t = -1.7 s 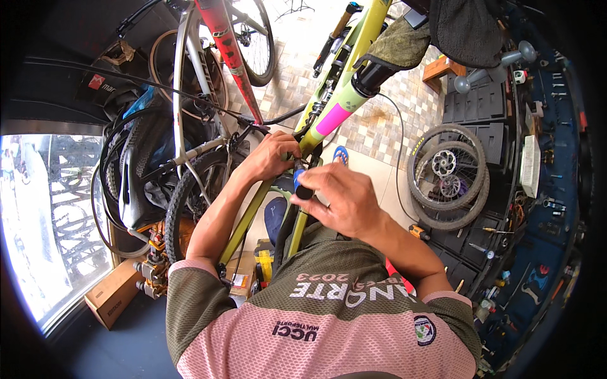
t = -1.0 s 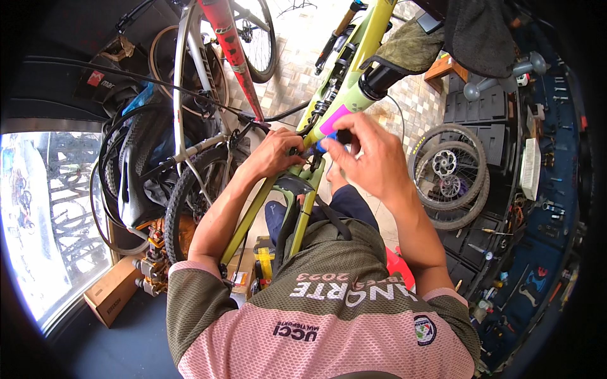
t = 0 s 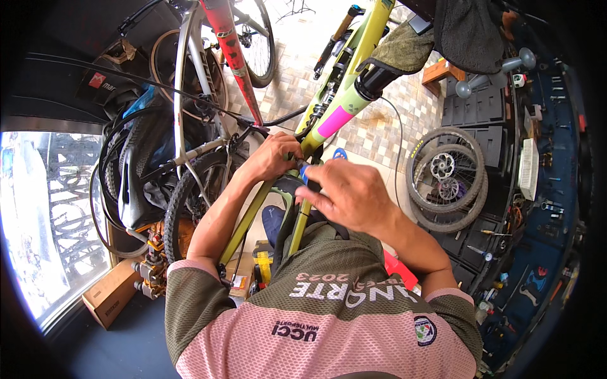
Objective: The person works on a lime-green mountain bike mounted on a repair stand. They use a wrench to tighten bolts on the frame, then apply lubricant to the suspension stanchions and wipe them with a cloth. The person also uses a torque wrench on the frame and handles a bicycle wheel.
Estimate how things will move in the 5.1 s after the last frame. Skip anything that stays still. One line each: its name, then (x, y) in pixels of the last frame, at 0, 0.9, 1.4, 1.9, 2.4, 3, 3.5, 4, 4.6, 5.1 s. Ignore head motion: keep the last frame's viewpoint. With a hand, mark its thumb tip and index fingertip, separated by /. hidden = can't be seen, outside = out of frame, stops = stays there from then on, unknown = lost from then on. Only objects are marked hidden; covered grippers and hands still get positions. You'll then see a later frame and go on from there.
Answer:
blue-handled torque wrench: (304, 172) (309, 164) (303, 173) (301, 177) (301, 172) (301, 174) (327, 134) (323, 155) (384, 196) (471, 213)
left hand: (293, 166)/(298, 156) (297, 167)/(297, 155) (293, 167)/(298, 159) (293, 168)/(298, 161) (295, 166)/(300, 158) (293, 166)/(298, 159) (299, 166)/(300, 152) (296, 163)/(300, 151) (361, 172)/(383, 155) (497, 184)/(494, 186)
right hand: (303, 193)/(314, 177) (303, 175)/(325, 167) (304, 189)/(312, 185) (303, 203)/(302, 193) (295, 192)/(314, 188) (294, 194)/(309, 189) (318, 141)/(335, 129) (316, 163)/(333, 147) (401, 217)/(363, 201) (469, 233)/(450, 211)

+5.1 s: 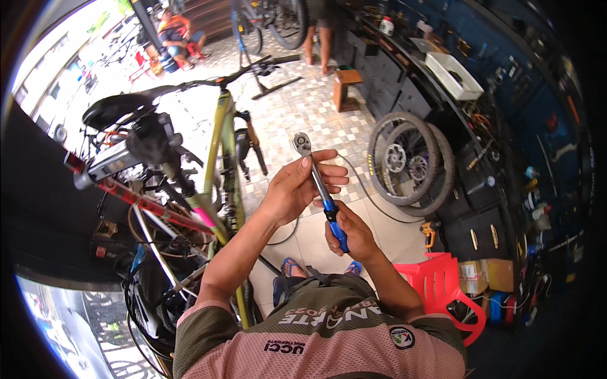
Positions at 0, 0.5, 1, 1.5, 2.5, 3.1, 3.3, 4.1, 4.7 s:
blue-handled torque wrench: (324, 194) (422, 204) (433, 182) (436, 140) (436, 129) (417, 171) (411, 187) (408, 193) (409, 195)
small hex bit socket: hidden (408, 163) (432, 149) (420, 117) hidden (390, 141) (384, 154) (381, 164) (378, 171)
left hand: (306, 156)/(332, 153) (418, 185)/(425, 178) (442, 170)/(433, 165) (434, 124)/(435, 125) (419, 108)/(418, 108) (387, 152)/(387, 137) (379, 164)/(378, 163) (393, 178)/(386, 166) (405, 182)/(400, 174)
right hand: (344, 209)/(316, 208) (433, 214)/(417, 224) (438, 203)/(432, 201) (445, 157)/(437, 159) (446, 141)/(439, 139) (428, 174)/(421, 190) (424, 191)/(414, 203) (425, 198)/(414, 213) (424, 200)/(413, 213)

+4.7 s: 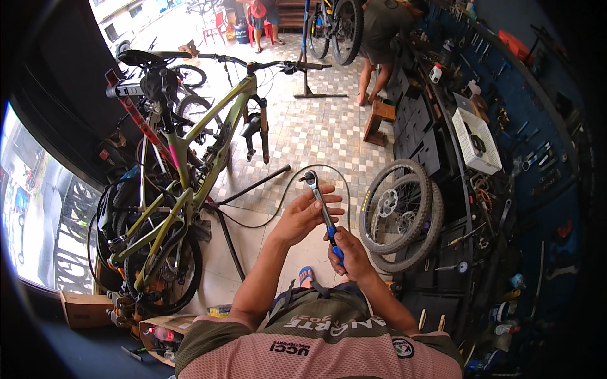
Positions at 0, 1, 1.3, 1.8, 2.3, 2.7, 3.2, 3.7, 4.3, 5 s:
blue-handled torque wrench: (326, 218) (331, 221) (331, 219) (342, 219) (346, 227) (388, 248) (451, 278) (487, 310) (475, 331) (472, 333)
small hex bit socket: (303, 179) (306, 180) (305, 178) (327, 175) (348, 178) (404, 212) hidden hidden hidden hidden
left hand: (324, 201)/(328, 194) (324, 199)/(331, 191) (329, 193)/(332, 191) (323, 170)/(326, 182) (347, 174)/(344, 189) (404, 219)/(407, 216) (470, 271)/(475, 270) (500, 261)/(502, 260) (484, 256)/(482, 257) (481, 255)/(479, 262)
right hand: (340, 232)/(326, 239) (343, 232)/(329, 240) (345, 228)/(330, 237) (356, 233)/(339, 239) (364, 244)/(346, 247) (401, 260)/(386, 260) (476, 276)/(455, 285) (512, 301)/(502, 296) (499, 327)/(491, 320) (495, 329)/(489, 322)

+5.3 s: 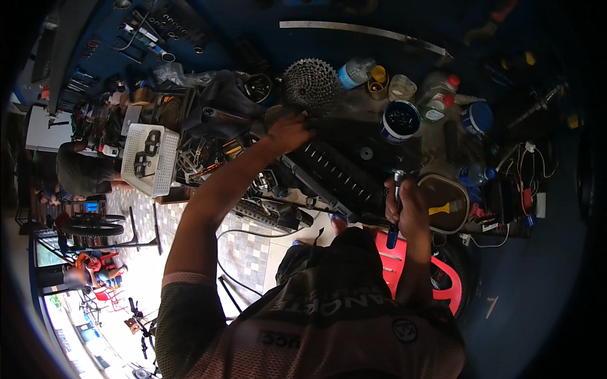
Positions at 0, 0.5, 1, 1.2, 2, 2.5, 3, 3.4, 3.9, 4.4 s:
blue-handled torque wrench: (395, 208) (350, 160) (330, 176) (331, 179) (291, 170) (301, 181) hidden hidden hidden hidden
black plastic tool case: (329, 175) (318, 170) (318, 164) (316, 158) (310, 155) (311, 168) (304, 164) (305, 172) (299, 157) hidden
left hand: (300, 140)/(311, 132) (328, 182)/(297, 172) (321, 188)/(313, 169) (321, 186)/(310, 162) (310, 180)/(304, 162) (297, 176)/(295, 154) (300, 173)/(294, 153) (271, 166)/(287, 158) (257, 170)/(272, 137) (292, 206)/(297, 171)
right hand: (404, 180)/(387, 185) (337, 159)/(337, 149) (309, 165)/(310, 147) (303, 169)/(307, 153) (285, 193)/(288, 178) (356, 195)/(359, 157) (323, 215)/(338, 160) (324, 234)/(330, 181) (322, 227)/(342, 159) unknown

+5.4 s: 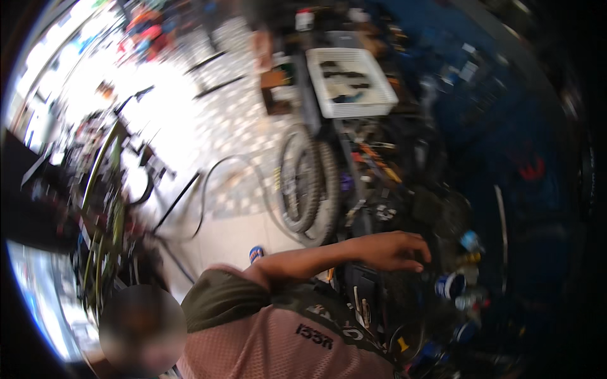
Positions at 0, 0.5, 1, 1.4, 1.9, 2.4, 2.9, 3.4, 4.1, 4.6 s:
left hand: (419, 270)/(426, 260) (282, 266)/(279, 265) (204, 279)/(204, 268) (189, 287)/(191, 274) (126, 255)/(127, 253) (95, 226)/(93, 224) (97, 195)/(98, 197) (154, 175)/(157, 173) (256, 237)/(263, 228) (259, 231)/(261, 223)

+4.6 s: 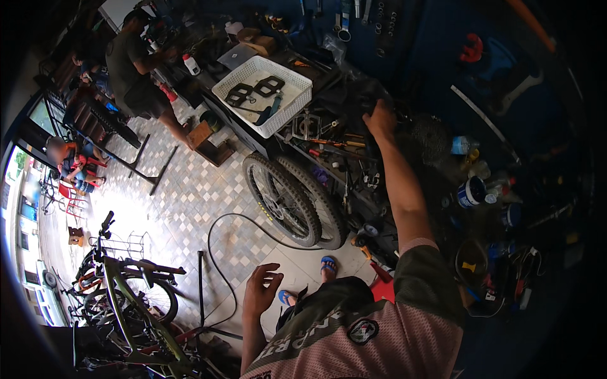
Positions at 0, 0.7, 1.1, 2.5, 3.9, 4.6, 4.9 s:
black crank arm with silver spindle: hidden (441, 119) (351, 233) (295, 208) (203, 291) (211, 305) (209, 307)
dark grey cloth: (353, 97) (353, 97) (353, 97) (353, 97) (213, 297) (207, 299) (200, 295)
left hand: (281, 276)/(277, 268) (286, 279)/(286, 270) (337, 282)/(322, 250) (260, 222)/(298, 201) (256, 329)/(222, 329) (241, 327)/(226, 330) (243, 326)/(227, 329)
right hand: (365, 114)/(381, 103) (431, 133)/(438, 119) (335, 252)/(357, 226) (383, 105)/(386, 99) (202, 296)/(203, 294) (194, 301)/(194, 290) (192, 313)/(191, 297)

